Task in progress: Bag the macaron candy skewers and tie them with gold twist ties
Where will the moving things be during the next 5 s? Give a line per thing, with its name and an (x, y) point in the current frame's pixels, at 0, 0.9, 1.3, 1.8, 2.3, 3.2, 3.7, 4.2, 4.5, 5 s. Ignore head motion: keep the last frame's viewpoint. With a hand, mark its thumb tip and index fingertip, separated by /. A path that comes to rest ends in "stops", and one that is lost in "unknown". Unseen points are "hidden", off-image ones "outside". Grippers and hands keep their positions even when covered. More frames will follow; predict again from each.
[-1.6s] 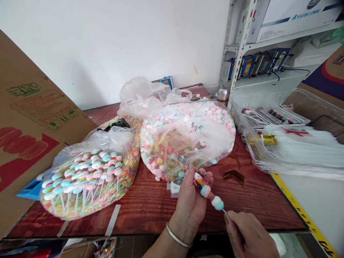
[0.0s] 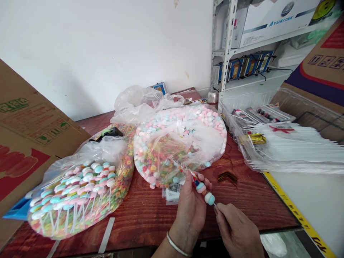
macaron candy skewer: (203, 190) (202, 192) (203, 189) (202, 189) (202, 189) (203, 192) (205, 187) (199, 189) (200, 187) (195, 177)
clear printed candy bag: (188, 174) (190, 176) (191, 174) (191, 176) (191, 174) (189, 174) (194, 172) (186, 175) (197, 179) (195, 177)
left hand: (192, 172)/(197, 175) (189, 169)/(193, 173) (198, 174)/(201, 174) (186, 169)/(189, 167) (190, 169)/(195, 172) (186, 166)/(196, 166) (199, 171)/(207, 172) (188, 164)/(191, 162) (199, 171)/(203, 170) (209, 185)/(219, 185)
right hand: (217, 214)/(214, 210) (215, 218)/(209, 209) (216, 214)/(208, 209) (216, 207)/(212, 217) (217, 211)/(211, 206) (221, 207)/(216, 224) (215, 208)/(212, 214) (218, 217)/(210, 205) (215, 210)/(210, 209) (214, 201)/(206, 197)

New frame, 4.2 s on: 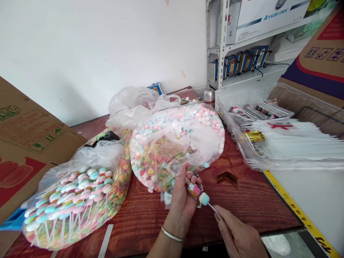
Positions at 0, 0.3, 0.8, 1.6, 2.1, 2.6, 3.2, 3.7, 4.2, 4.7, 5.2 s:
macaron candy skewer: (197, 192) (198, 190) (192, 179) (203, 180) (192, 183) (190, 180) (187, 177) (186, 181) (192, 181) (206, 173) (200, 169)
clear printed candy bag: (183, 178) (194, 182) (192, 179) (201, 177) (192, 181) (191, 178) (189, 175) (188, 180) (194, 180) (208, 171) (201, 166)
gold twist tie: hidden hidden hidden hidden hidden hidden hidden hidden (219, 175) (197, 181) (196, 179)
left hand: (185, 167)/(188, 164) (196, 174)/(200, 172) (207, 188)/(217, 187) (209, 193)/(213, 187) (198, 193)/(200, 192) unknown
right hand: (217, 221)/(209, 208) (214, 213)/(209, 212) (213, 204)/(205, 200) (212, 197)/(209, 202) (224, 178)/(222, 180) (232, 169)/(230, 174) (228, 181)/(228, 186) (237, 173)/(233, 172) (232, 165)/(227, 168) (199, 185)/(200, 193) (202, 181)/(202, 176)

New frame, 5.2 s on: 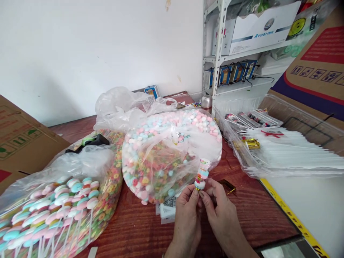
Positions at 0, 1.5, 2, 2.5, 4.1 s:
macaron candy skewer: (202, 178) (220, 215) hidden hidden hidden
clear printed candy bag: (203, 175) (217, 216) hidden hidden hidden
clear printed candy bag: hidden hidden (178, 214) (178, 214) (200, 204)
left hand: (200, 188)/(203, 190) (210, 239)/(235, 244) unknown
right hand: (205, 192)/(203, 187) (230, 217)/(225, 216) outside (195, 201)/(195, 205) (225, 202)/(215, 200)

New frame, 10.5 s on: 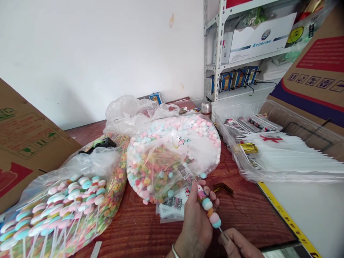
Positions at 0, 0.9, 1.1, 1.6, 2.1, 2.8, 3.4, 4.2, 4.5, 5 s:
clear printed candy bag: (193, 181) (192, 181) (192, 181) (197, 184) (199, 191) (198, 185) (198, 189) (195, 193) (194, 190) (193, 190)
macaron candy skewer: (208, 206) (208, 202) (210, 202) (210, 206) (210, 206) (205, 200) (204, 199) (201, 201) (201, 201) (200, 199)
left hand: (197, 182)/(204, 184) (195, 177)/(203, 177) (198, 180)/(202, 176) (200, 181)/(208, 183) (197, 177)/(200, 177) (193, 176)/(201, 180) (197, 176)/(201, 176) (191, 177)/(199, 180) (190, 177)/(198, 178) (194, 179)/(200, 181)

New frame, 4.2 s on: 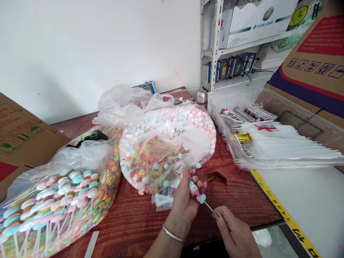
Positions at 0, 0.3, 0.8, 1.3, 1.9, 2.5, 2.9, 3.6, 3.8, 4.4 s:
clear printed candy bag: (189, 183) (188, 180) (187, 180) (193, 178) (190, 182) (191, 180) (188, 173) (189, 173) (189, 175) (198, 181)
macaron candy skewer: (195, 190) (195, 191) (193, 188) (194, 179) (195, 187) (195, 184) (196, 182) (197, 183) (197, 185) (197, 179)
left hand: (185, 168)/(193, 171) (184, 168)/(192, 169) (188, 169)/(194, 172) (196, 175)/(205, 176) (185, 168)/(191, 173) (189, 171)/(197, 173) (193, 172)/(196, 171) (193, 169)/(194, 165) (194, 170)/(197, 170) (201, 176)/(207, 177)
right hand: (216, 217)/(214, 224) (217, 209)/(212, 226) (212, 216)/(208, 211) (210, 198)/(205, 198) (214, 211)/(209, 207) (211, 204)/(208, 216) (215, 209)/(208, 206) (217, 207)/(209, 204) (217, 208)/(213, 209) (211, 199)/(206, 196)

